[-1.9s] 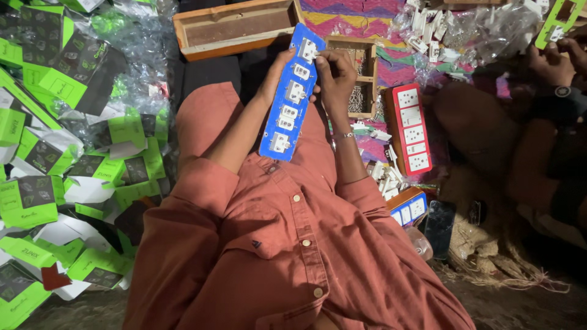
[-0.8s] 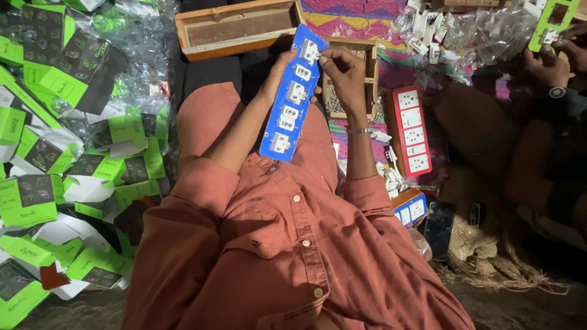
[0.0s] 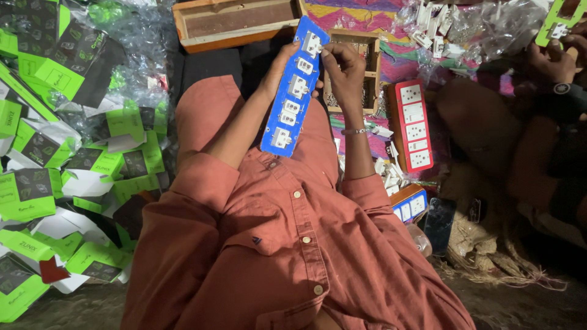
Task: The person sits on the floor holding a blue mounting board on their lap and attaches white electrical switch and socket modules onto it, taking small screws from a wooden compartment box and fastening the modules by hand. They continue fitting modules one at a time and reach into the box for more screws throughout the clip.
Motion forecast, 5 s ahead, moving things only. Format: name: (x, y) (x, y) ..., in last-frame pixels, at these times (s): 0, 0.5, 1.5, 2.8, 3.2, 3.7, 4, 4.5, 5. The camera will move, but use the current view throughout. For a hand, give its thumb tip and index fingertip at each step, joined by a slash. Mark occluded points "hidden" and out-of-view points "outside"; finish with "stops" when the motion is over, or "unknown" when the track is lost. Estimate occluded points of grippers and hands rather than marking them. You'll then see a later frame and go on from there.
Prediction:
blue mounting board with white switch and socket modules: (295, 86) (295, 88) (295, 93) (298, 96) stops
right hand: (325, 54)/(324, 51) (324, 55)/(323, 51) (322, 60)/(323, 54) (329, 68)/(336, 53) (334, 82)/(337, 57) (345, 77)/(327, 57) (343, 73)/(324, 46) (346, 78)/(328, 59) (347, 72)/(326, 56)

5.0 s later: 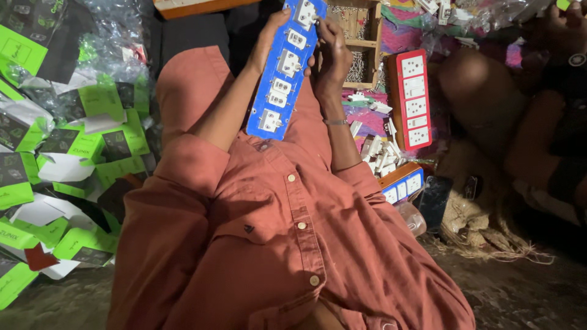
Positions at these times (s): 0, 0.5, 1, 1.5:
right hand: (343, 36)/(320, 16) (318, 19)/(321, 30) (315, 27)/(321, 20) (316, 32)/(322, 26)

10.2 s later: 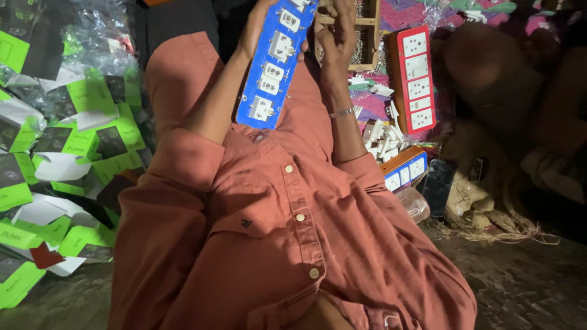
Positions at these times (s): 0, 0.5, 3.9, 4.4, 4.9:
left hand: outside/(308, 12) outside/(304, 13) outside/(290, 38) (264, 7)/(292, 33) (269, 10)/(295, 26)
right hand: (317, 31)/(321, 0) (313, 36)/(307, 9) unknown

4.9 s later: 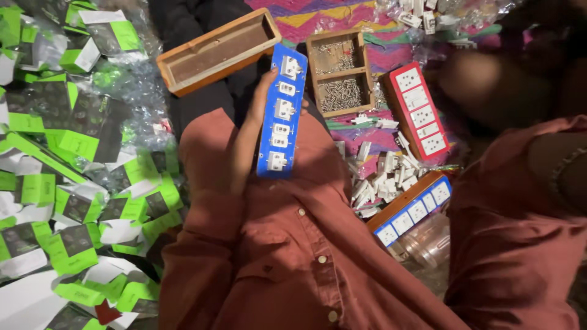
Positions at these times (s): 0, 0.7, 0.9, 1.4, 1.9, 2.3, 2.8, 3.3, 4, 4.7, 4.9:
blue mounting board with white switch and socket modules: (283, 111) (269, 108) (257, 150) (259, 155) (256, 155) (265, 122) (276, 113) (276, 113) stops
left hand: (270, 79)/(295, 85) (251, 93)/(277, 91) (268, 106)/(292, 115) (268, 112)/(289, 125) (265, 112)/(289, 130) (258, 98)/(284, 91) (260, 68)/(285, 69) (263, 67)/(283, 71) (264, 69)/(293, 73) (271, 72)/(293, 85) (269, 71)/(292, 79)
right hand: (547, 246)/(532, 221) (335, 125)/(335, 133) (337, 109)/(334, 117) (293, 125)/(299, 118) (296, 127)/(298, 121) (302, 101)/(305, 92) (295, 82)/(299, 54) (294, 85)/(288, 63) (301, 67)/(300, 78) (299, 70)/(302, 79) (309, 75)/(312, 77)

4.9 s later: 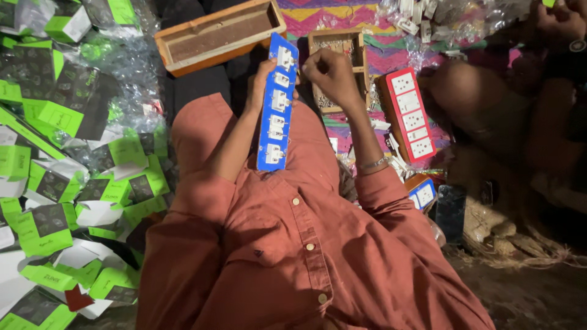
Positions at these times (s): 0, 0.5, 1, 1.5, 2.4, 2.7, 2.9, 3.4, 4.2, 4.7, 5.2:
left hand: (270, 59)/(291, 70) (270, 61)/(292, 70) (269, 63)/(291, 71) (263, 66)/(293, 83) (268, 67)/(292, 72) stops
right hand: (308, 67)/(310, 69) (344, 60)/(342, 54) (311, 61)/(313, 56) (309, 65)/(313, 56) (299, 66)/(300, 65) (293, 68)/(294, 66) (296, 74)/(294, 67) (298, 70)/(297, 66) stops

